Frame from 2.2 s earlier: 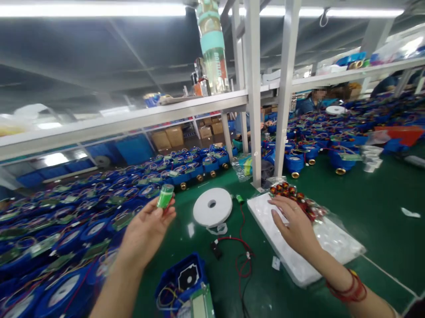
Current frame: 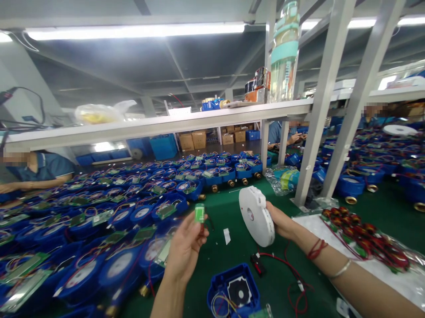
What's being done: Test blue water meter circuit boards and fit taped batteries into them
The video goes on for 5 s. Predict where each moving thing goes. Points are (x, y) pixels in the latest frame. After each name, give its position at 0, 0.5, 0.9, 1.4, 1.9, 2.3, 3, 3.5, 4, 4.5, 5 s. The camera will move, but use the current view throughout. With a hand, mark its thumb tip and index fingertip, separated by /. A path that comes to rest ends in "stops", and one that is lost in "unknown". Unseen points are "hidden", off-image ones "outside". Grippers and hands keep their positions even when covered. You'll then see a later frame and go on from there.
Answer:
green battery with red wire lead: (200, 215) (206, 219) (207, 218) (210, 220) (231, 230) (235, 236) (227, 223) (228, 225) (227, 227) (224, 233) (225, 238)
white foam tape roll: (256, 216) (257, 212) (254, 213) (246, 229) (250, 230) (251, 222) (228, 219) (229, 217) (228, 215) (237, 205) (238, 208)
left hand: (202, 222)/(199, 211) (212, 227)/(202, 217) (212, 226)/(205, 215) (216, 230)/(207, 221) (221, 245)/(223, 232) (232, 250)/(230, 235) (232, 230)/(227, 226) (225, 227)/(228, 234) (223, 228)/(227, 234) (219, 232)/(219, 240) (220, 235)/(223, 245)
right hand: (260, 201)/(250, 202) (269, 194)/(252, 201) (254, 222)/(252, 201) (253, 268)/(247, 211) (255, 268)/(248, 214) (254, 255)/(249, 210) (233, 227)/(236, 224) (238, 225)/(240, 220) (231, 231)/(227, 216) (233, 234)/(228, 213) (237, 238)/(230, 217)

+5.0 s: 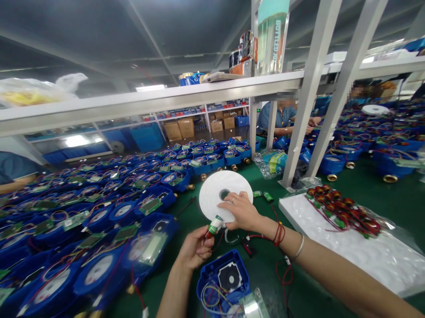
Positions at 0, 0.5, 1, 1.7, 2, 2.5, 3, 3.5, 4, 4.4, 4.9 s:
green battery with red wire lead: (214, 227) (215, 217) (213, 225) (210, 229) (171, 249) (163, 273) (175, 278) (206, 281) (208, 281) stops
white foam tape roll: (226, 196) (221, 203) (229, 193) (240, 205) stops
left hand: (210, 225)/(212, 234) (209, 221)/(215, 224) (210, 222)/(214, 233) (206, 237)/(199, 225) (163, 262)/(153, 248) (153, 290)/(141, 275) (166, 293)/(155, 279) (204, 283)/(204, 264) (207, 283)/(209, 270) stops
right hand: (227, 226)/(219, 206) (221, 218)/(220, 203) (223, 223)/(220, 200) (233, 229)/(232, 208) (213, 243)/(210, 238) outside/(215, 295) outside/(220, 312) outside outside outside outside

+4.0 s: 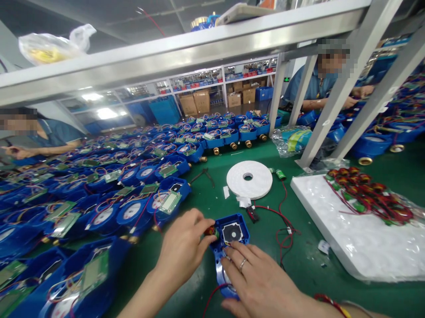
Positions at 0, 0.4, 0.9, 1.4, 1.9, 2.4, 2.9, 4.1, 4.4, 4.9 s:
left hand: (211, 233)/(214, 224) (211, 234)/(214, 225) (213, 234)/(216, 226) (214, 238)/(217, 231) (214, 240)/(219, 231) (214, 237)/(218, 229) (215, 236)/(220, 232) (220, 229)/(220, 234) (217, 227)/(217, 224) (216, 229)/(214, 223)
right hand: (219, 304)/(221, 259) (219, 300)/(222, 259) (220, 298)/(221, 260) (218, 293)/(221, 258) stops

